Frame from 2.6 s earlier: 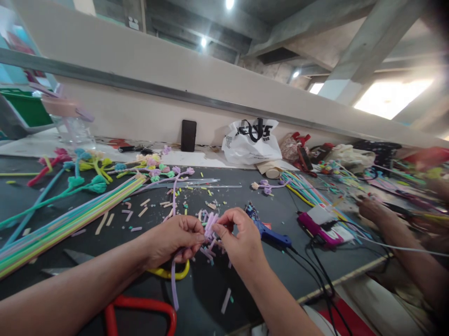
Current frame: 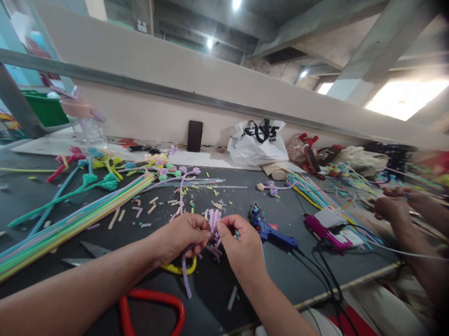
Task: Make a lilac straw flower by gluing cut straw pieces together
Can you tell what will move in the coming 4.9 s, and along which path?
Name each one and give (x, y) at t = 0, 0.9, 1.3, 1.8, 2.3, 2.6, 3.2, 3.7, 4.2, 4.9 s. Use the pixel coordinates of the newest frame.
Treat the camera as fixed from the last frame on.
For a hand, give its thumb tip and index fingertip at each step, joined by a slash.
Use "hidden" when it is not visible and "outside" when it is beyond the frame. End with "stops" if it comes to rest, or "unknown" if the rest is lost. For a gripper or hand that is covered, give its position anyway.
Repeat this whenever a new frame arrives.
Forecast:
lilac straw flower with long stem: (203, 236) (206, 232) (208, 230) (210, 228) (209, 230) (206, 222) (198, 216) (198, 216) (199, 216) (202, 218)
blue hot glue gun: (266, 231) (266, 231) (266, 231) (266, 231) (266, 231) (266, 231) (266, 231) (263, 227) (257, 236) (247, 237)
left hand: (213, 236)/(207, 240) (216, 224)/(211, 230) (216, 226)/(212, 229) (220, 226)/(211, 227) (219, 224)/(211, 228) (213, 215)/(207, 228) (206, 211)/(202, 221) (208, 213)/(205, 220) (208, 209)/(204, 218) (210, 212)/(205, 219)
right hand: (222, 223)/(219, 231) (222, 224)/(219, 229) (221, 226)/(218, 232) (226, 216)/(224, 228) (227, 220)/(225, 229) (235, 218)/(233, 227) (278, 207)/(274, 218) (280, 243)/(269, 224) (246, 246)/(246, 236) (240, 246)/(244, 249)

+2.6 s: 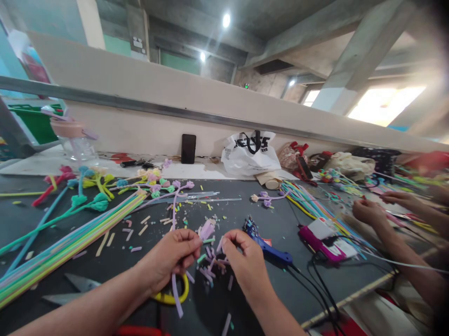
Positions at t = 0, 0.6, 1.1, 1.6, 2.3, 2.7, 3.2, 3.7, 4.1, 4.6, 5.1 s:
lilac straw flower with long stem: (196, 245) (188, 238) (188, 239) (188, 239) (191, 240) (192, 241) (189, 239) (189, 240) (189, 238) (191, 238) (193, 242)
blue hot glue gun: (262, 245) (262, 245) (255, 243) (245, 261) (235, 263) (235, 265) (261, 246) (262, 250) stops
left hand: (202, 237)/(197, 250) (196, 233)/(192, 243) (198, 235)/(195, 242) (197, 231)/(194, 240) (199, 234)/(195, 240) (200, 234)/(195, 241) (199, 234)/(194, 242) (198, 234)/(194, 241) (198, 233)/(194, 243) (200, 234)/(196, 245) (202, 237)/(197, 246)
right hand: (225, 238)/(224, 247) (268, 223)/(265, 235) (273, 259)/(262, 239) (236, 268)/(236, 257) (231, 268)/(235, 272) (234, 272)/(237, 276) (261, 253)/(263, 243) (249, 248)/(241, 245) (225, 261)/(223, 263) (208, 275)/(206, 276) (221, 259)/(211, 260)

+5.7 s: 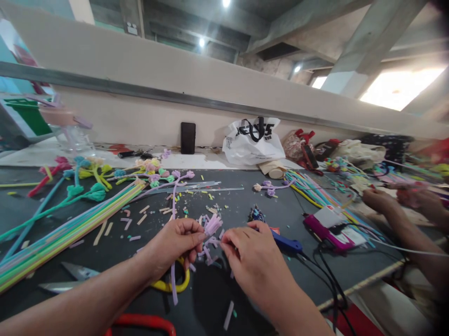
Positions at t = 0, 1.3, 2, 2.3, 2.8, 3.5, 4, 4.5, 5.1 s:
lilac straw flower with long stem: (199, 240) (198, 239) (201, 242) (200, 242) (200, 243) (201, 241) (200, 240) (199, 242) (193, 231)
short lilac straw piece: (218, 242) (213, 235) (213, 235) (212, 235) hidden hidden hidden hidden hidden
left hand: (209, 235)/(203, 240) (208, 236)/(203, 240) (207, 238)/(203, 244) (207, 240)/(203, 245) (208, 242)/(204, 247) (210, 237)/(205, 244) (210, 234)/(202, 243) (210, 239)/(203, 247) (202, 229)/(207, 235)
right hand: (227, 242)/(224, 249) (224, 230)/(222, 236) (221, 231)/(220, 238) (220, 231)/(220, 237) (222, 232)/(221, 237) (224, 232)/(221, 237) (227, 230)/(224, 231) (221, 233)/(220, 236) (231, 226)/(229, 220)

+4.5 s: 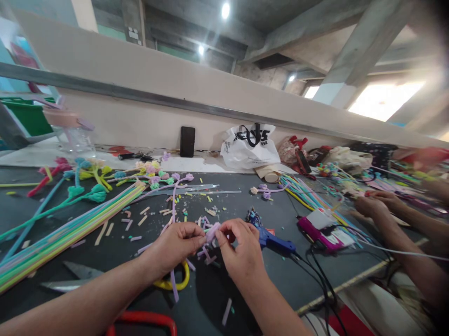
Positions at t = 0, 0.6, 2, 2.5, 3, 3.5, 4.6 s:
lilac straw flower with long stem: (200, 241) (195, 230) (202, 239) (203, 241) (201, 238) (195, 231) (198, 232)
short lilac straw piece: hidden hidden hidden hidden hidden (228, 235) (219, 230)
left hand: (210, 238)/(204, 246) (203, 228)/(208, 234) (209, 236)/(202, 248) (212, 241)/(206, 243) (206, 235)/(200, 249) (203, 229)/(198, 238) (203, 232)/(203, 237)
right hand: (220, 233)/(220, 236) (230, 226)/(228, 220) (232, 225)/(224, 217) (225, 228)/(221, 224) (227, 229)/(222, 218) (237, 230)/(229, 232) (230, 231)/(226, 234)

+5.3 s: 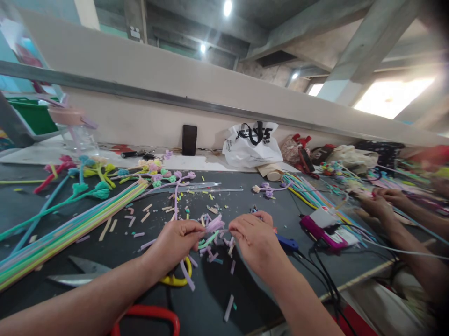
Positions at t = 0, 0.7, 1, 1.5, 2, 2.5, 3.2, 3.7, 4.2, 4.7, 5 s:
lilac straw flower with long stem: (201, 233) (202, 230) (202, 229) (198, 225) (198, 226) (198, 226) (199, 227) (200, 227) (200, 227) (187, 206) (198, 216)
blue hot glue gun: (279, 239) (265, 234) (268, 223) (241, 252) (240, 254) (242, 252) (269, 232) (283, 239) stops
left hand: (205, 233)/(207, 239) (206, 233)/(205, 235) (206, 230)/(205, 236) (205, 225)/(204, 231) (205, 225)/(204, 230) (205, 225)/(205, 232) (204, 226)/(202, 232) (205, 226)/(203, 233) (206, 226)/(204, 233) (196, 206)/(191, 213) (203, 214)/(199, 222)
right hand: (235, 230)/(227, 237) (283, 248)/(269, 228) (275, 237)/(268, 226) (243, 256)/(243, 253) (240, 253)/(243, 258) (243, 252)/(247, 256) (279, 243)/(276, 231) (242, 237)/(238, 241) (242, 237)/(234, 240) (239, 232)/(233, 232) (245, 224)/(239, 226)

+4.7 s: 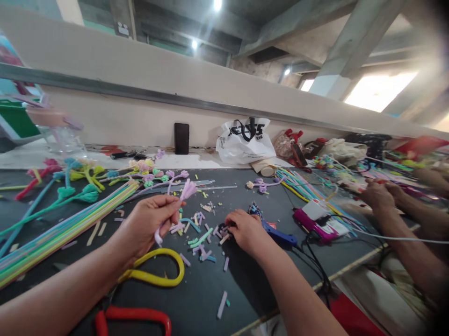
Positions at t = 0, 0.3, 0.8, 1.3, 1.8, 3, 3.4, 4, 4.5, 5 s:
lilac straw flower with long stem: (177, 204) (189, 214) (197, 237) (199, 247) (199, 248) (200, 246) (199, 246) (194, 227) (163, 195) (178, 208)
short lilac straw piece: hidden (228, 218) (221, 232) (213, 240) (212, 243) (213, 239) hidden hidden hidden hidden
left hand: (186, 204)/(182, 212) (193, 212)/(190, 220) (204, 236)/(202, 246) (201, 246)/(205, 256) (200, 247)/(204, 256) (201, 244)/(203, 255) (200, 245)/(203, 254) (197, 226)/(195, 236) (171, 195)/(172, 197) (181, 209)/(184, 211)
right hand: (233, 228)/(227, 228) (239, 220)/(232, 222) (232, 228)/(231, 235) (230, 238)/(220, 244) (227, 239)/(216, 246) (223, 238)/(222, 242) (224, 239)/(222, 244) (236, 214)/(232, 219) (185, 228)/(180, 229) (201, 224)/(195, 230)

